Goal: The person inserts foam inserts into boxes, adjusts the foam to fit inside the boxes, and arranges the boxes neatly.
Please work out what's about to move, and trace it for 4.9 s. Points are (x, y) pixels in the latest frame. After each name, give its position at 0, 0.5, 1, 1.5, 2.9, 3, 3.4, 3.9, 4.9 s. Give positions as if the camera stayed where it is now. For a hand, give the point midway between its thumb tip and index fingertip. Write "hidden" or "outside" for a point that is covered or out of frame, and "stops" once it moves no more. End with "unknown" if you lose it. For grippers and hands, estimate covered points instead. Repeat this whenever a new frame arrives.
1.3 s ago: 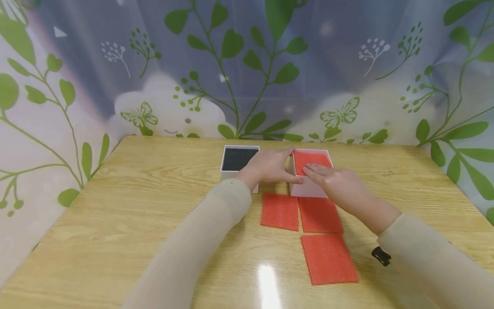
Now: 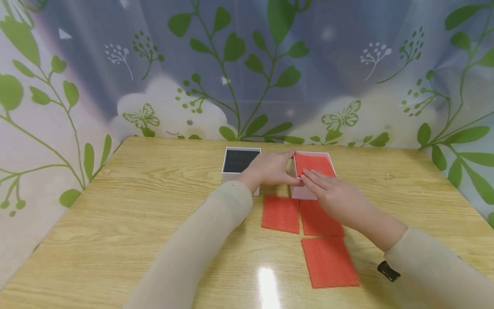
right hand: (307, 187) (306, 186) (304, 186) (302, 185) (302, 181) (307, 180) (318, 181) (312, 182) (300, 180)

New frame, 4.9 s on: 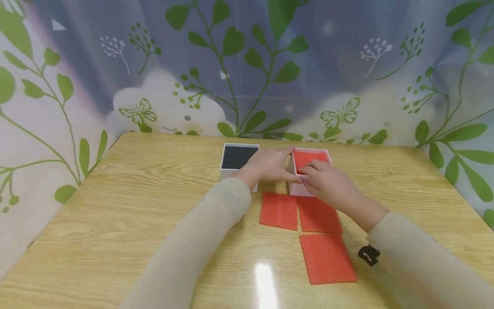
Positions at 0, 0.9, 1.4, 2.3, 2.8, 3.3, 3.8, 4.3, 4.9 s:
right hand: (299, 177) (292, 171) (309, 172) (318, 179) (319, 179) (314, 179) (303, 179) (298, 181) (310, 179)

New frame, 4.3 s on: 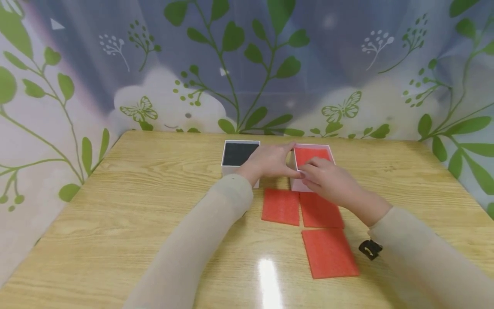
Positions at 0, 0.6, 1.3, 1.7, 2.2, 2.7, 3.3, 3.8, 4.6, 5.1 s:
red foam sheet: (330, 253) (330, 253) (330, 253) (330, 253) (330, 254) (330, 257) (328, 252) (327, 245) (328, 237) (328, 231)
right hand: (299, 177) (312, 175) (315, 190) (312, 216) (314, 246) (316, 252) (313, 249) (313, 242) (314, 234) (316, 228)

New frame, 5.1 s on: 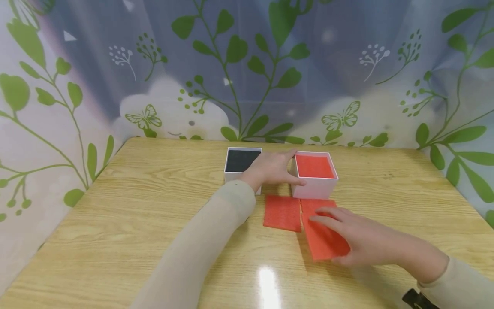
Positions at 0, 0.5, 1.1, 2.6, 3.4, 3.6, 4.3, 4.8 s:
red foam sheet: (329, 237) (329, 233) (327, 218) (316, 172) (316, 170) stops
right hand: (317, 234) (317, 230) (316, 218) (311, 185) (310, 180) unknown

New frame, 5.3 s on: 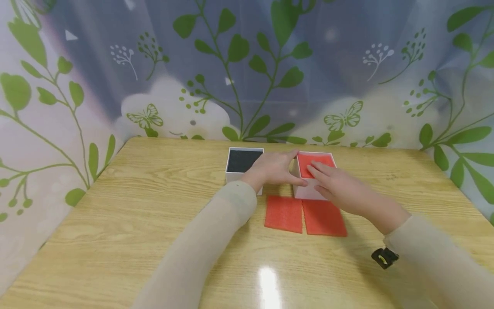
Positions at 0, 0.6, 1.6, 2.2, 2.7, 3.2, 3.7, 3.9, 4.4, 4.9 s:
right hand: (309, 178) (306, 191) (303, 191) (302, 191) (302, 191) (300, 191) (301, 188) (304, 184) (307, 182) (324, 181)

